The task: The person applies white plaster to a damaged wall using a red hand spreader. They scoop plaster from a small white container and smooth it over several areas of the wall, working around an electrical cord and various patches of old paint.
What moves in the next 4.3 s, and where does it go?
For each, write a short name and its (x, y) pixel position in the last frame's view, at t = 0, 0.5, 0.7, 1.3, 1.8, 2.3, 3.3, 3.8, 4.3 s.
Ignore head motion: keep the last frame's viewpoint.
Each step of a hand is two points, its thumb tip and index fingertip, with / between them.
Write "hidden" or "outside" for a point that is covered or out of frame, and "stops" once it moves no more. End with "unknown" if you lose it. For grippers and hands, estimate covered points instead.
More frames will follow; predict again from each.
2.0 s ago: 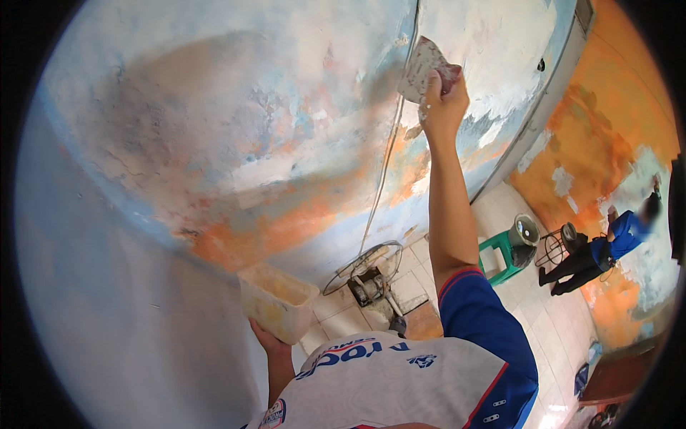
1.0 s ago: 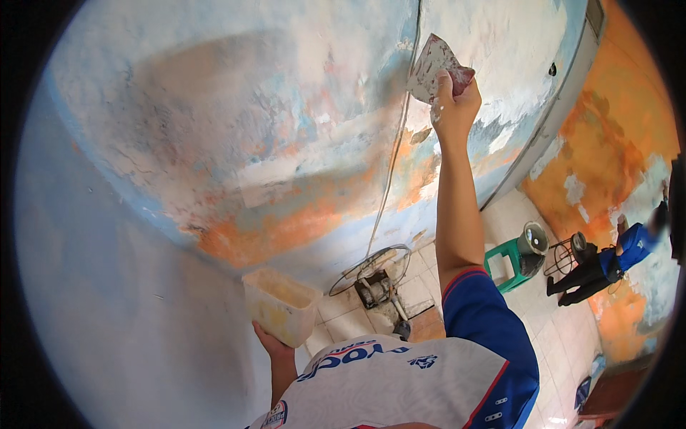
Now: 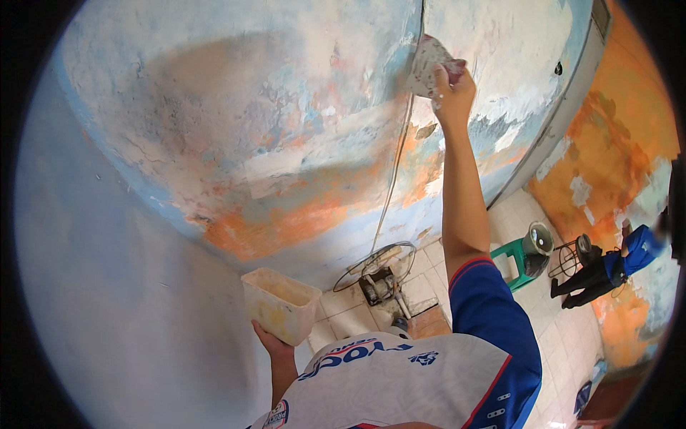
red plaster spreader: (432, 66) (422, 64) (441, 55) (408, 64) (411, 64) (412, 64) (420, 77) (418, 89) (408, 42)
white plastic plaster container: (281, 306) (296, 300) (308, 292) (322, 291) (306, 277) (327, 268) hidden hidden (316, 277)
left hand: (253, 322)/(264, 304) (271, 318)/(279, 297) (283, 310)/(291, 288) (296, 309)/(303, 289) (275, 289)/(288, 272) (290, 272)/(309, 261) unknown
right hand: (440, 67)/(441, 67) (428, 66)/(431, 63) (449, 60)/(447, 56) (418, 61)/(420, 60) (420, 60)/(424, 62) (418, 58)/(427, 62) (427, 70)/(427, 73) (429, 88)/(432, 87) (404, 62)/(406, 47)

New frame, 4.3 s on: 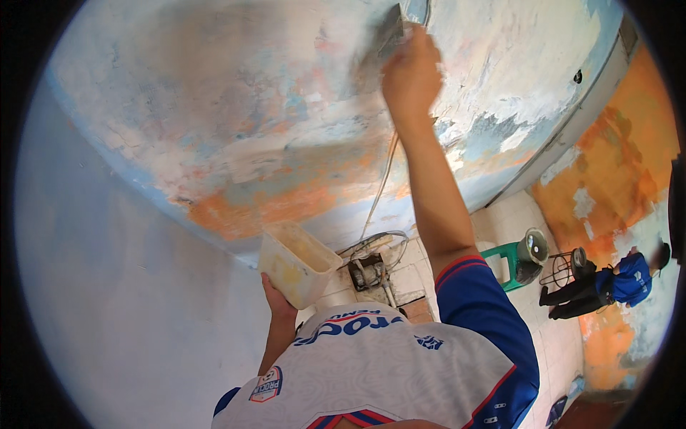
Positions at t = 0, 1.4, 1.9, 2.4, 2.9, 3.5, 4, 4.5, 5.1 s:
red plaster spreader: (407, 27) (412, 9) (403, 7) (390, 42) (380, 68) (378, 81) (389, 66) (421, 72) (395, 72)
white plastic plaster container: (298, 263) (284, 253) (277, 254) (285, 255) (289, 258) (309, 263) (327, 261) (337, 262) (340, 263)
left hand: (264, 273)/(279, 257) (250, 256)/(269, 245) (243, 259)/(261, 246) (251, 255)/(271, 244) (255, 261)/(272, 248) (276, 270)/(291, 255) (294, 271)/(309, 253) (306, 274)/(318, 257) (309, 275)/(322, 258)
right hand: (402, 48)/(404, 32) (416, 23)/(410, 8) (413, 35)/(404, 14) (397, 78)/(391, 53) (382, 103)/(374, 78) (389, 99)/(384, 87) (400, 93)/(395, 77) (427, 68)/(433, 61) (402, 65)/(416, 70)

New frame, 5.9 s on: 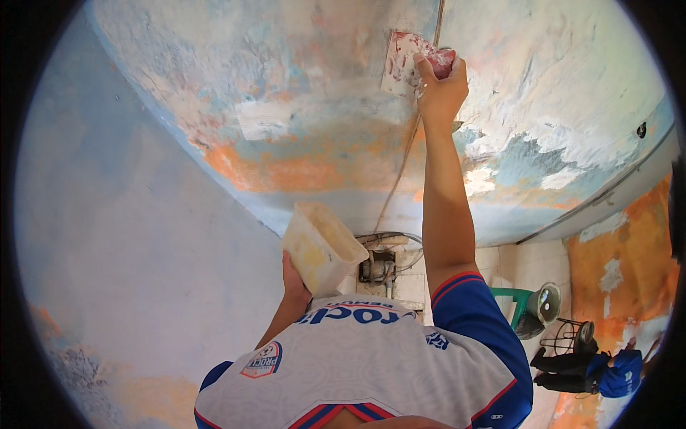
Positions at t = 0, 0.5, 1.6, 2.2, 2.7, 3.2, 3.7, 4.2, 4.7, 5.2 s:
red plaster spreader: (413, 62) (416, 50) (402, 34) (424, 47) (414, 40) (396, 63) (298, 236) (310, 244) (255, 230) (221, 226)
white plastic plaster container: (323, 248) (322, 244) (312, 241) (290, 241) (285, 240) (286, 236) (273, 201) (257, 215) (244, 225) (236, 227)
left hand: (285, 251)/(305, 239) (286, 245)/(306, 234) (277, 240)/(298, 231) (257, 239)/(276, 230) (252, 238)/(271, 230) (252, 230)/(273, 221) (234, 208)/(253, 194) (212, 223)/(232, 203) (195, 233)/(212, 208) (200, 233)/(215, 207)
right hand: (418, 53)/(436, 62) (419, 42)/(439, 48) (413, 46)/(411, 32) (427, 52)/(436, 41) (419, 46)/(428, 38) (403, 64)/(416, 57) (313, 248)/(298, 237) (320, 243)/(324, 233) (266, 238)/(268, 230) (222, 226)/(227, 221)

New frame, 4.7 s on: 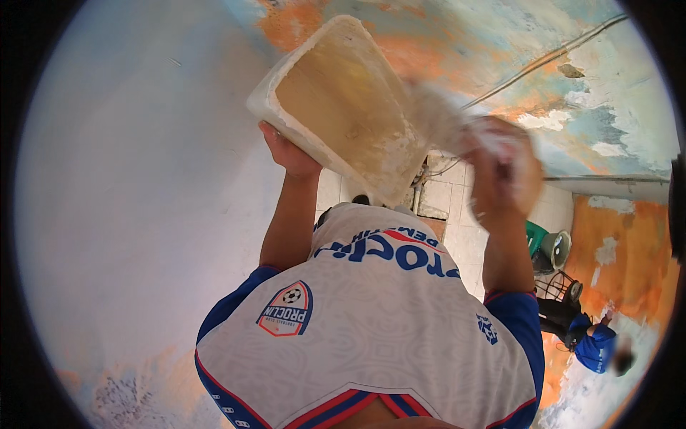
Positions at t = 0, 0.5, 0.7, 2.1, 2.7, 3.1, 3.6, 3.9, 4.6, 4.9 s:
red plaster spreader: (450, 124) (357, 107) (344, 94) (371, 137) (407, 127) (438, 114) (488, 121) (489, 137) (497, 140) (506, 141)
white plastic plaster container: (341, 109) (330, 112) (325, 110) (350, 121) (378, 127) (402, 124) hidden hidden hidden hidden
left hand: (256, 121)/(286, 83) (265, 120)/(295, 82) (264, 121)/(292, 85) (273, 132)/(305, 93) (317, 115)/(338, 78) (354, 116)/(380, 96) unknown
right hand: (473, 142)/(483, 131) (362, 108)/(369, 101) (351, 112)/(361, 105) (374, 139)/(371, 120) (417, 136)/(419, 120) (450, 150)/(447, 126) (492, 165)/(492, 128) (497, 160)/(490, 132) (507, 153)/(494, 137) (515, 152)/(503, 133)

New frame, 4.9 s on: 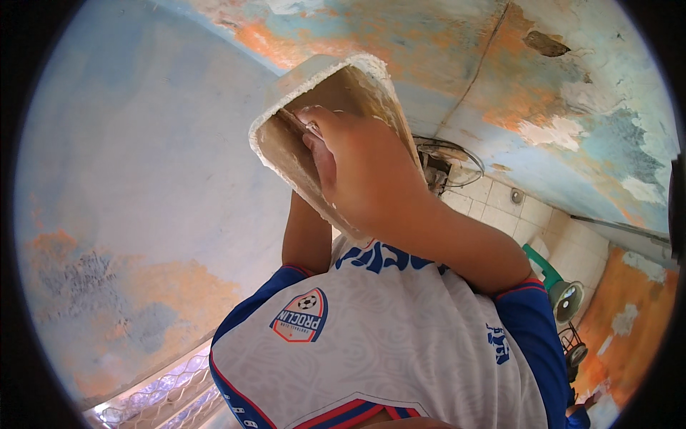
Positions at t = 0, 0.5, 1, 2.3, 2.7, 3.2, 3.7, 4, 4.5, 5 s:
red plaster spreader: (302, 128) (268, 121) (228, 111) outside (394, 28) (373, 28) (367, 30) (363, 37) (367, 34) (358, 43)
white plastic plaster container: hidden hidden hidden (273, 97) (265, 115) (257, 125) (259, 124) stops
right hand: (318, 139)/(309, 119) (276, 133)/(275, 120) (232, 122)/(235, 109) (435, 2)/(442, 7) (406, 30)/(412, 31) (381, 28)/(393, 31) (379, 26)/(387, 32) (378, 29)/(385, 36) (376, 39)/(384, 42) (363, 45)/(369, 52)

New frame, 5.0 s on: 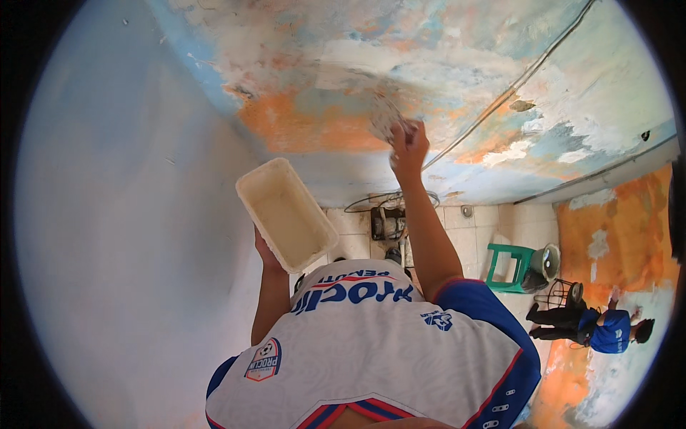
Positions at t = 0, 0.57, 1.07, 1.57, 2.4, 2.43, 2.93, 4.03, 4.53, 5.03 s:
red plaster spreader: (390, 120) (392, 99) (417, 110) (404, 101) (402, 133) (419, 129) (380, 136) (315, 124) (453, 113) (492, 133)
white plastic plaster container: (286, 214) (287, 218) (283, 222) (270, 223) (273, 225) (273, 225) (275, 225) (275, 232) (285, 228) (289, 229)
left hand: (258, 220)/(273, 204) (259, 225)/(274, 209) (254, 227)/(269, 210) (242, 234)/(258, 216) unknown
right hand: (398, 123)/(400, 128) (407, 110)/(410, 119) (407, 119)/(406, 123) (380, 119)/(389, 99) (404, 141)/(402, 143) (421, 140)/(419, 142) (378, 135)/(378, 133) (330, 126)/(333, 123) (440, 133)/(444, 130) (487, 136)/(485, 141)

